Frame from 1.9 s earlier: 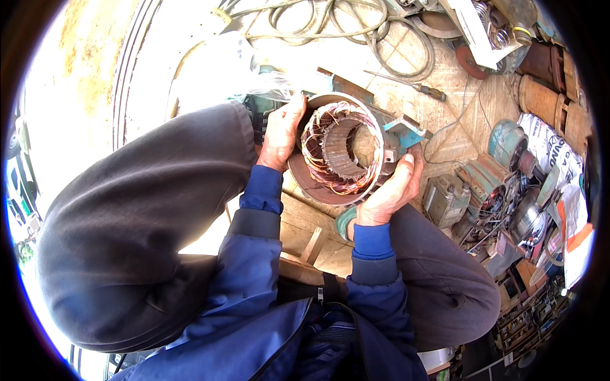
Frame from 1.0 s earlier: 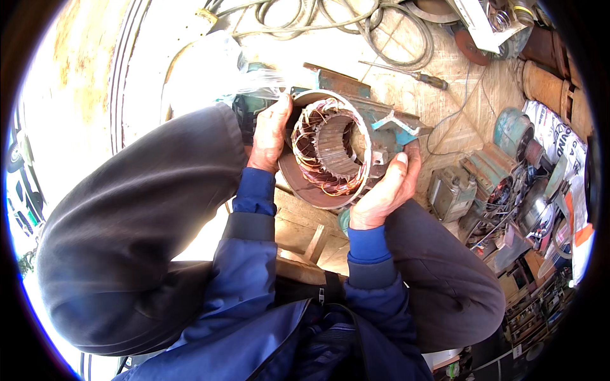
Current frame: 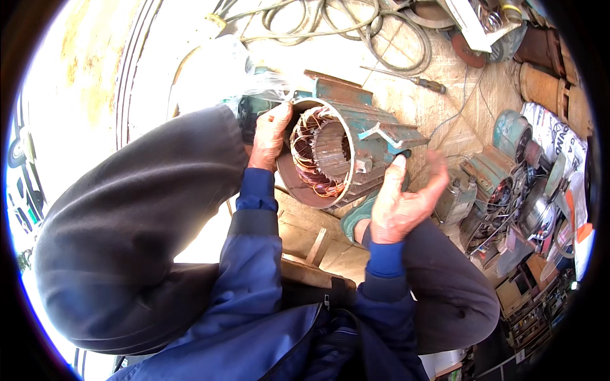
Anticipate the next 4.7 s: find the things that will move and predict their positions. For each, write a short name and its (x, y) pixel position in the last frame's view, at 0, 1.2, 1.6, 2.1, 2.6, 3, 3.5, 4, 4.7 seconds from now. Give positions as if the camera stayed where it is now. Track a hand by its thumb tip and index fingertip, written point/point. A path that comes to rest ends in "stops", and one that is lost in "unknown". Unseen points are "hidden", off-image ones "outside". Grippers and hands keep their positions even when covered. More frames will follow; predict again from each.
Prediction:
teal motor stator housing with copper windings: (343, 143) (347, 145) (338, 136) (342, 130) (339, 122) (339, 126) (342, 134) (343, 129) (340, 146)
left hand: (284, 105)/(295, 107) (308, 88)/(322, 74) (304, 78)/(319, 68) (314, 69)/(324, 65) (304, 69)/(319, 63) (309, 76)/(328, 68) (313, 78)/(333, 67) (321, 61)/(339, 66) (306, 87)/(327, 74)
right hand: (392, 157)/(434, 148) (349, 186)/(373, 189) (308, 179)/(347, 188) (290, 167)/(331, 180) (288, 156)/(329, 177) (287, 177)/(332, 189) (395, 130)/(410, 128) (393, 141)/(397, 155) (375, 155)/(387, 166)

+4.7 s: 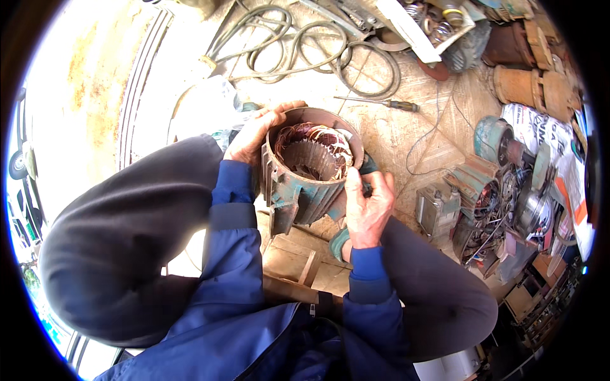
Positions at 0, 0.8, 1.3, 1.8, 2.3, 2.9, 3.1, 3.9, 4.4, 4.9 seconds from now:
teal motor stator housing with copper windings: (311, 167) (294, 182) (294, 179) (303, 180) (304, 180) (332, 185) (335, 186) (338, 186) (334, 184) (326, 192)
left hand: (277, 118)/(297, 106) (287, 146)/(276, 116) (287, 145)/(274, 114) (278, 136)/(270, 116) (259, 148)/(269, 137) (298, 161)/(297, 148) (299, 163)/(297, 149) (296, 166)/(296, 150) (291, 166)/(290, 150) (289, 174)/(282, 159)
right hand: (342, 171)/(355, 181) (341, 162)/(347, 173) (335, 154)/(343, 166) (343, 157)/(348, 169) (371, 159)/(364, 172) (398, 172)/(383, 179) (400, 172)/(385, 178) (398, 174)/(383, 181) (394, 173)/(380, 179) (386, 176)/(375, 181)

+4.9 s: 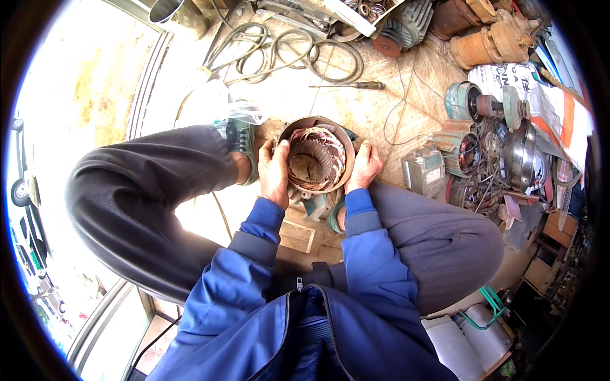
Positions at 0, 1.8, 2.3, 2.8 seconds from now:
right hand: (367, 140)/(359, 149) (371, 147)/(362, 163) stops

